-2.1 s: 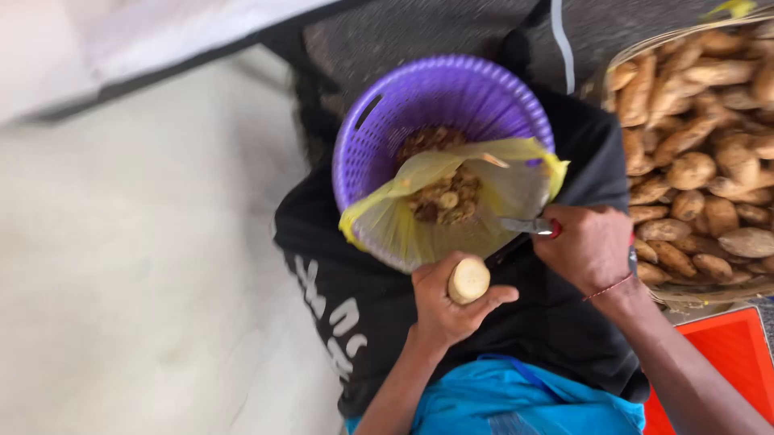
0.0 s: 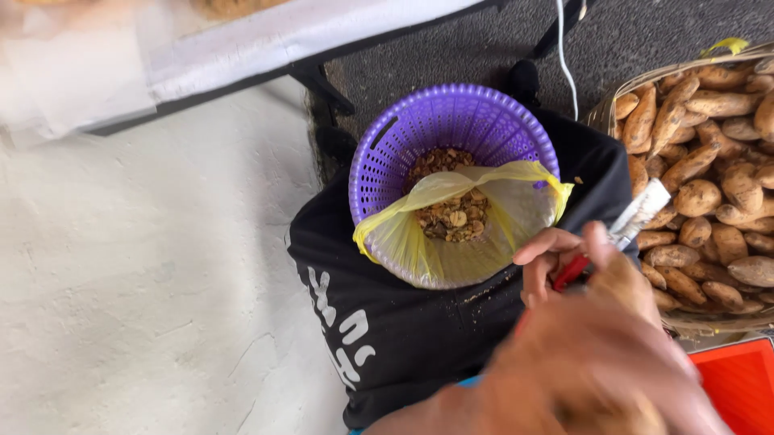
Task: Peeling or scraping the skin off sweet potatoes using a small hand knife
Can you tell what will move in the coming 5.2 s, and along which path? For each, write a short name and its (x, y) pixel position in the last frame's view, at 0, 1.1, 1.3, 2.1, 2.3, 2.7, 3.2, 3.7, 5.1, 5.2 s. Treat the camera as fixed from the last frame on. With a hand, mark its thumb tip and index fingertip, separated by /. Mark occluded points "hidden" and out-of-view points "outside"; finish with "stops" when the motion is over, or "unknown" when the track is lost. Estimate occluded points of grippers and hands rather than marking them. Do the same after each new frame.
red-handled utility knife: (601, 248) (577, 205) (552, 224) (522, 264) (520, 273) (534, 263) (523, 283) (527, 272) (545, 268) (532, 281)
long slender sweet potato: hidden (461, 289) (469, 297) (474, 319) (471, 330) (471, 323) (478, 333) (472, 342) (468, 332) (467, 328)
right hand: (592, 228)/(515, 261) (541, 189)/(540, 232) (517, 209)/(549, 242) (510, 258)/(509, 256) (519, 268)/(511, 260) (530, 261)/(520, 261) (510, 267)/(511, 276) (520, 254)/(522, 266) (536, 260)/(527, 262) (525, 268)/(518, 280)

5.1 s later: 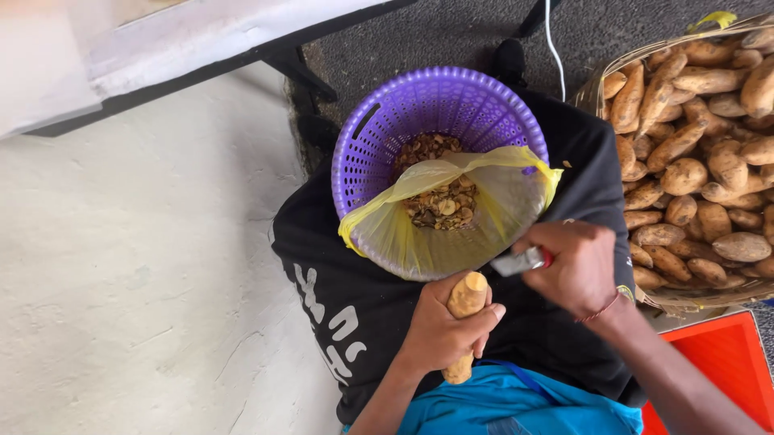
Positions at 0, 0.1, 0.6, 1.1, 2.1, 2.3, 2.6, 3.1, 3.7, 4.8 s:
red-handled utility knife: (541, 256) (528, 271) (523, 289) (539, 261) (516, 272) (513, 278) (534, 245) (519, 270) (519, 266) hidden
long slender sweet potato: (463, 326) (462, 322) (467, 338) (465, 327) (472, 285) (474, 286) (482, 310) (448, 259) (442, 251) hidden
left hand: (506, 305)/(480, 315) (506, 310)/(485, 316) (515, 337)/(489, 338) (512, 319)/(489, 326) (480, 295)/(471, 290) (479, 295)/(469, 292) (494, 308)/(480, 311) (389, 227)/(445, 231) (395, 214)/(400, 196) (421, 202)/(412, 199)
right hand: (531, 248)/(522, 251) (520, 258)/(514, 270) (514, 265)/(515, 287) (532, 252)/(522, 261) (507, 265)/(505, 266) (500, 268)/(503, 270) (529, 246)/(525, 244) (484, 262)/(485, 269) (469, 277)/(458, 269) unknown

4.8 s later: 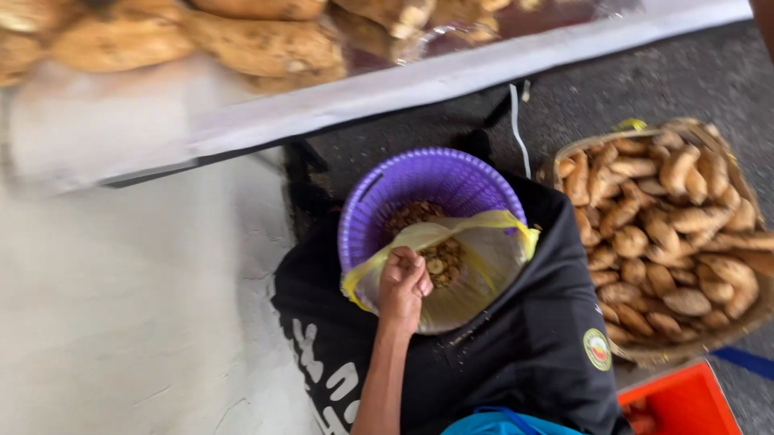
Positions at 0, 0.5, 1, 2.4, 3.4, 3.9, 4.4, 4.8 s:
red-handled utility knife: hidden (769, 185) (640, 254) (696, 189) (714, 245) (538, 306) (535, 274) (541, 276)
plump curved sweet potato: (677, 169) (677, 169) (677, 169) (679, 164) (655, 212) (463, 273) (460, 306) (453, 299)
left hand: (421, 260)/(413, 258) (438, 265)/(439, 263) (437, 262)/(437, 261) (432, 263)/(436, 260) (456, 269)/(460, 265) (456, 265)/(460, 239) (434, 271)/(470, 276) (426, 269)/(466, 268)

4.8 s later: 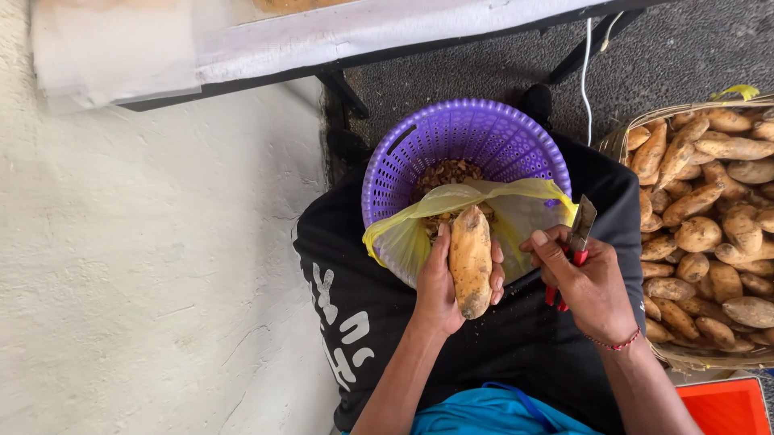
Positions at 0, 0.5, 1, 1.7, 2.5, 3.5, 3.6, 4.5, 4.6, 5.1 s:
red-handled utility knife: (574, 250) (540, 283) (578, 271) (534, 273) (522, 289) (543, 263) (534, 279) (519, 294) (526, 283) (522, 302)
plump curved sweet potato: (470, 261) (467, 252) (462, 263) (485, 309) (485, 317) (480, 306) (478, 305) (482, 315) (478, 318) (479, 322)
left hand: (446, 225)/(490, 231) (426, 228)/(458, 218) (449, 247)/(463, 222) (525, 309)/(508, 291) (517, 323)/(505, 296) (515, 304)/(503, 296) (512, 316)/(502, 301) (513, 334)/(505, 302) (509, 343)/(502, 312) (509, 337)/(498, 310)
right hand: (540, 231)/(531, 253) (495, 286)/(484, 265) (533, 264)/(539, 291) (517, 268)/(533, 273) (504, 273)/(524, 283) (532, 271)/(543, 264) (525, 281)/(532, 274) (507, 274)/(521, 287) (518, 272)/(530, 271) (510, 292)/(520, 295)

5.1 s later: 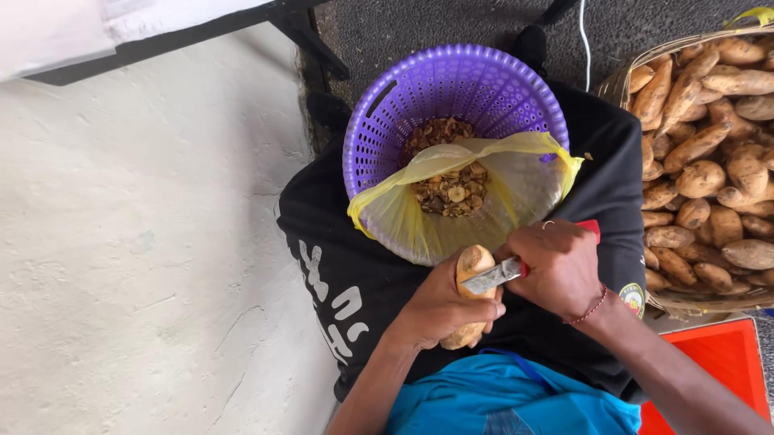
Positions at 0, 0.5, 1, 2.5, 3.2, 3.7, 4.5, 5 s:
red-handled utility knife: (518, 267) (510, 267) (551, 220) (505, 264) (511, 264) (525, 260) (526, 244) (511, 268)
plump curved sweet potato: (472, 296) (473, 287) (476, 289) (466, 266) (471, 285) (478, 284) (474, 301) (477, 287)
left hand: (504, 306)/(492, 278) (498, 290)/(487, 271) (493, 284)/(482, 266) (481, 280)/(459, 261) (491, 294)/(465, 279) (507, 291)/(478, 266) (501, 313)/(478, 282) (504, 289)/(479, 264)
right hand: (505, 257)/(515, 259) (497, 254)/(524, 260) (557, 222)/(562, 226) (508, 259)/(513, 263) (514, 267)/(506, 259) (519, 264)/(524, 259) (519, 242)/(542, 247) (509, 267)/(520, 261)

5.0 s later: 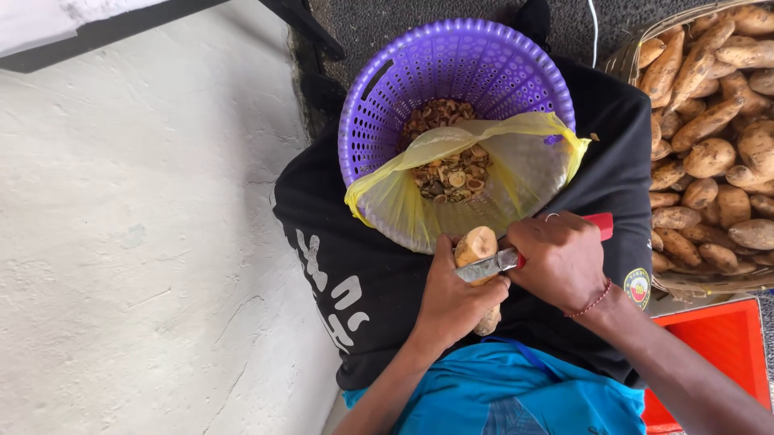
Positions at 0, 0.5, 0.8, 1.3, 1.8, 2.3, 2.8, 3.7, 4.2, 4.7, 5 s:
red-handled utility knife: (515, 256) (516, 257) (513, 255) (511, 252) (513, 245) (516, 245) (562, 214) (521, 266) (520, 268) (522, 255) (528, 258)
plump curved sweet potato: (480, 277) (482, 278) (479, 277) (478, 276) (480, 270) (483, 284) (488, 321) (485, 280) (482, 281) (477, 282) (479, 288)
left hand: (507, 279)/(482, 253) (510, 284)/(487, 259) (504, 280)/(475, 256) (507, 283)/(472, 258) (509, 280)/(475, 258) (510, 287)/(472, 265) (514, 323)/(482, 292) (515, 290)/(483, 250) (509, 292)/(480, 255) (502, 290)/(468, 256) (506, 296)/(476, 259)
right hand: (512, 255)/(524, 249) (502, 245)/(526, 250) (503, 243)/(524, 249) (503, 239)/(522, 246) (506, 241)/(528, 245) (517, 233)/(531, 246) (554, 230)/(565, 226) (518, 259)/(531, 261) (508, 256)/(529, 263) (511, 244)/(529, 255) (519, 246)/(536, 253)

